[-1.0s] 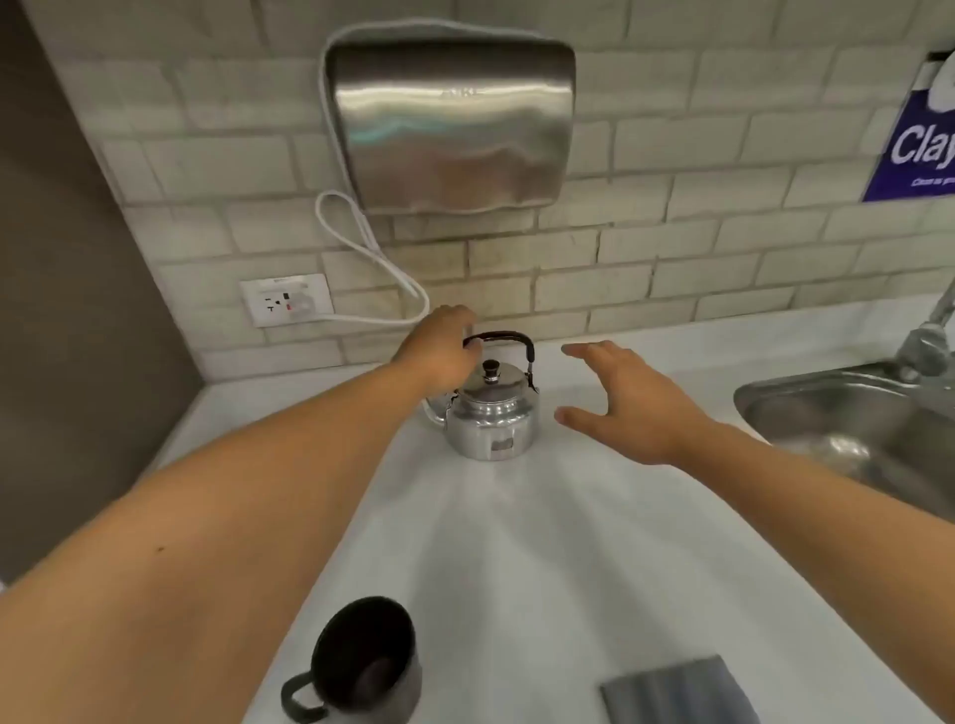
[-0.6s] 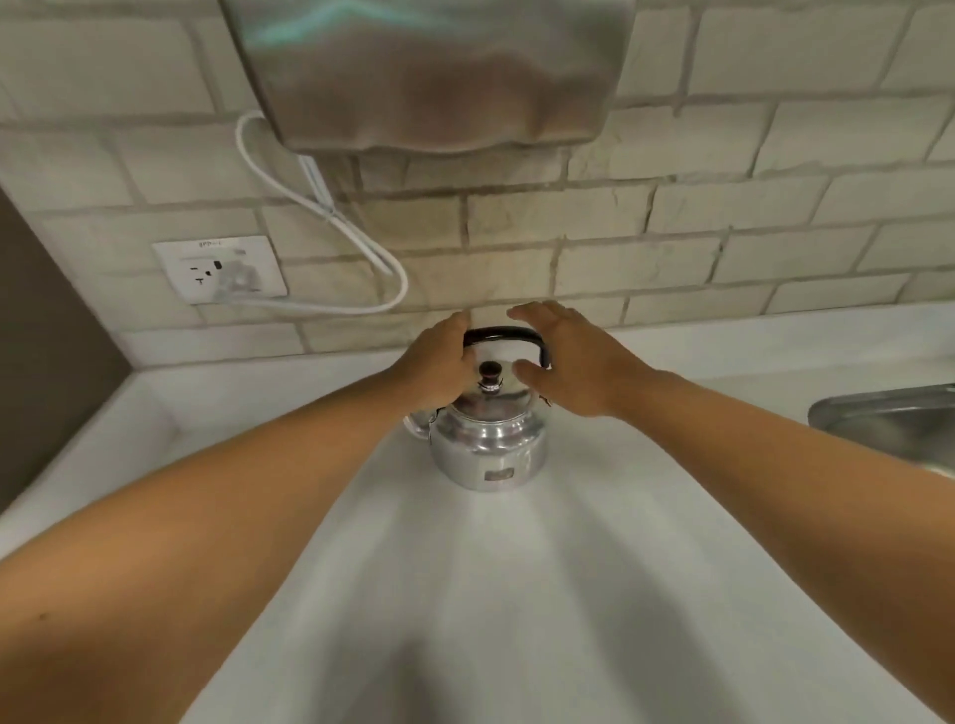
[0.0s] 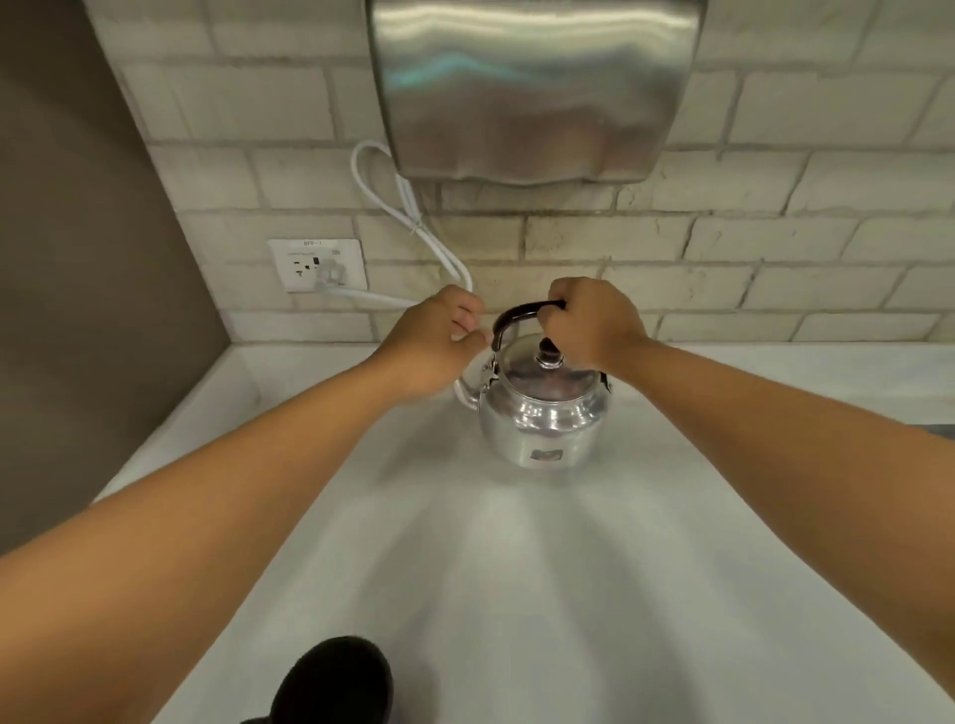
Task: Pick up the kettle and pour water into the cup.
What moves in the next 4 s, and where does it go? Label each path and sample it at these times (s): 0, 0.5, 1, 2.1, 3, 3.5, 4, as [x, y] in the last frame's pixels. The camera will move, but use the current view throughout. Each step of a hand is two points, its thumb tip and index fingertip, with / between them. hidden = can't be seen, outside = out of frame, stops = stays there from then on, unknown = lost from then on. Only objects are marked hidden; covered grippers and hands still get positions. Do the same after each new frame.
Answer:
silver kettle with black handle: [545, 408] [559, 623] outside outside outside outside outside
left hand: [492, 331]/[485, 308] [271, 509]/[303, 532] [265, 647]/outside [278, 640]/[272, 709] [277, 640]/outside [277, 642]/[265, 721] [277, 646]/outside
right hand: [548, 312]/[555, 328] [496, 370]/[596, 436] [473, 570]/[555, 632] [348, 576]/[436, 615] [332, 574]/[423, 605] [331, 572]/[417, 603] [416, 541]/[506, 583]

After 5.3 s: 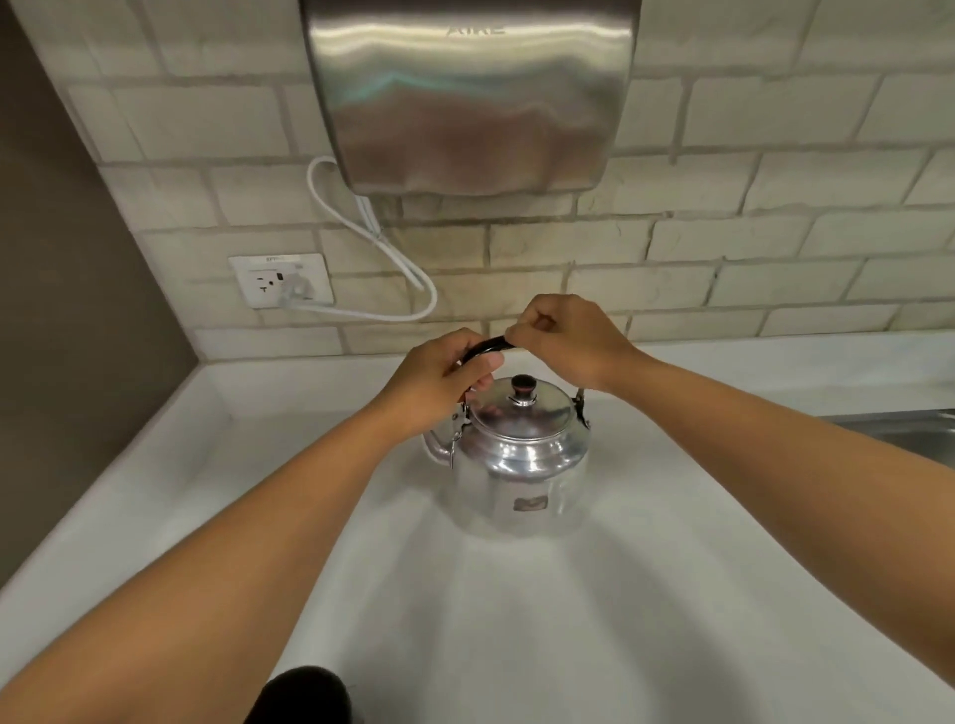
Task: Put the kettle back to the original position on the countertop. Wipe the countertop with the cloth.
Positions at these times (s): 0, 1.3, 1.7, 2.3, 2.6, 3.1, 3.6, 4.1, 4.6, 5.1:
silver kettle with black handle: [521, 454] [504, 426] stops
left hand: [497, 355]/[496, 362] [463, 339]/[465, 340] [461, 343]/[467, 349] [417, 457]/[413, 416] outside/[262, 644] outside outside outside outside outside
right hand: [506, 330]/[518, 341] [531, 347]/[537, 336] [534, 347]/[531, 362] [554, 564]/[555, 521] outside outside/[418, 699] outside outside/[124, 717] outside outside

